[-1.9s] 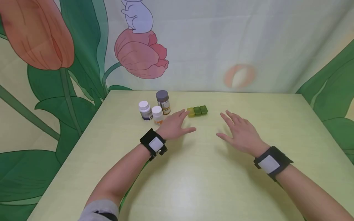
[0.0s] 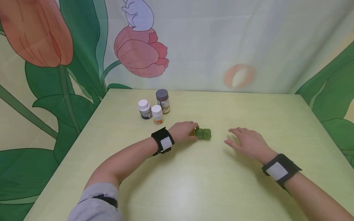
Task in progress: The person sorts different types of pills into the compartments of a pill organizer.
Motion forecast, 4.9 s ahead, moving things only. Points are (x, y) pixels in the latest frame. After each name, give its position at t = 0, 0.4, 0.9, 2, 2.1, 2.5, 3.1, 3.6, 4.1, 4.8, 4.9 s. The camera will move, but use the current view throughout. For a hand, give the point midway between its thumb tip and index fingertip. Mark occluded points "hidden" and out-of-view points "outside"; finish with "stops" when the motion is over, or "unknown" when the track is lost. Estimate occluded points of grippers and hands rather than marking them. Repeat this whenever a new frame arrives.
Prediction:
left hand: (197, 133) (198, 138) (198, 138) (198, 138) (198, 138) (198, 138) (198, 138) (193, 127) (155, 108) (160, 113) (160, 115)
right hand: (226, 135) (215, 136) (205, 138) (207, 135) (206, 133) (206, 124) (210, 121) (220, 124) (220, 130) stops

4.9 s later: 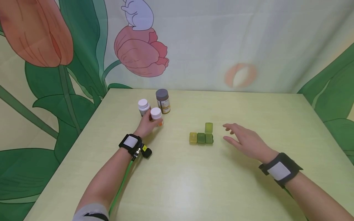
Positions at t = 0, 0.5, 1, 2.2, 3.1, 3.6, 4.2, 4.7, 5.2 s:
white pill bottle with orange label: (157, 118) (170, 137) (197, 154) (207, 157) stops
white bottle cap: (156, 112) (169, 132) (198, 148) (209, 151) stops
left hand: (160, 115) (173, 136) (199, 154) (209, 156) stops
right hand: (222, 132) (223, 138) (218, 142) (202, 152) (208, 153) (201, 151) (212, 149) (206, 153) (202, 153)

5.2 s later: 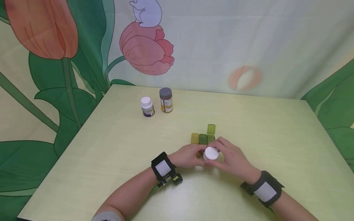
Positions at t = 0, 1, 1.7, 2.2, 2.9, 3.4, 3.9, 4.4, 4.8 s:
white pill bottle with orange label: (210, 158) (210, 157) (210, 157) (210, 157) (211, 158) (212, 158) (225, 139) (223, 138) (222, 138)
white bottle cap: (211, 153) (239, 147) (245, 154) (246, 158) stops
right hand: (205, 154) (233, 145) (240, 154) (235, 152) (206, 157) (205, 157) (218, 141) (220, 138) (218, 136)

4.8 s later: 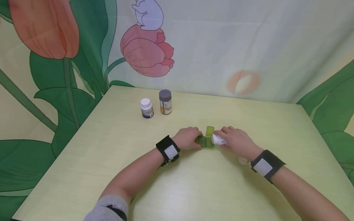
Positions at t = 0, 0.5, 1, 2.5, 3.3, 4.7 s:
white pill bottle with orange label: (220, 140) (217, 139) (216, 138) (218, 138) (215, 155) (209, 162)
left hand: (201, 141) (201, 141) (200, 141) (201, 142) (200, 142) (213, 161)
right hand: (216, 139) (215, 138) (215, 137) (216, 137) (210, 154) (233, 155)

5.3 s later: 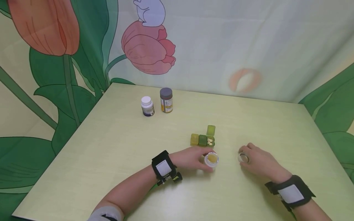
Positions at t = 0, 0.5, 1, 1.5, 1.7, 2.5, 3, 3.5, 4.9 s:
white bottle cap: (244, 158) (223, 148) (215, 154) (214, 157) stops
right hand: (237, 156) (219, 147) (214, 156) (213, 159) (211, 159) (212, 157) (213, 155) (206, 156) (208, 158)

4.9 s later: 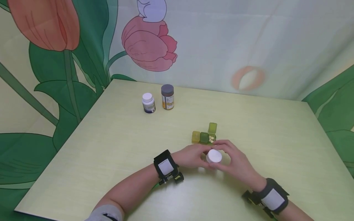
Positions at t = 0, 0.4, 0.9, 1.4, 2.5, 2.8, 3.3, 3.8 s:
white pill bottle with orange label: (213, 161) (213, 161) (220, 156) (245, 141) (262, 126) stops
white bottle cap: (215, 156) (215, 156) (224, 152) (250, 135) (266, 120) stops
left hand: (214, 159) (214, 159) (209, 152) (206, 147) (198, 135) stops
right hand: (209, 156) (210, 157) (218, 152) (244, 134) (225, 121) (209, 125) (211, 130) (211, 142)

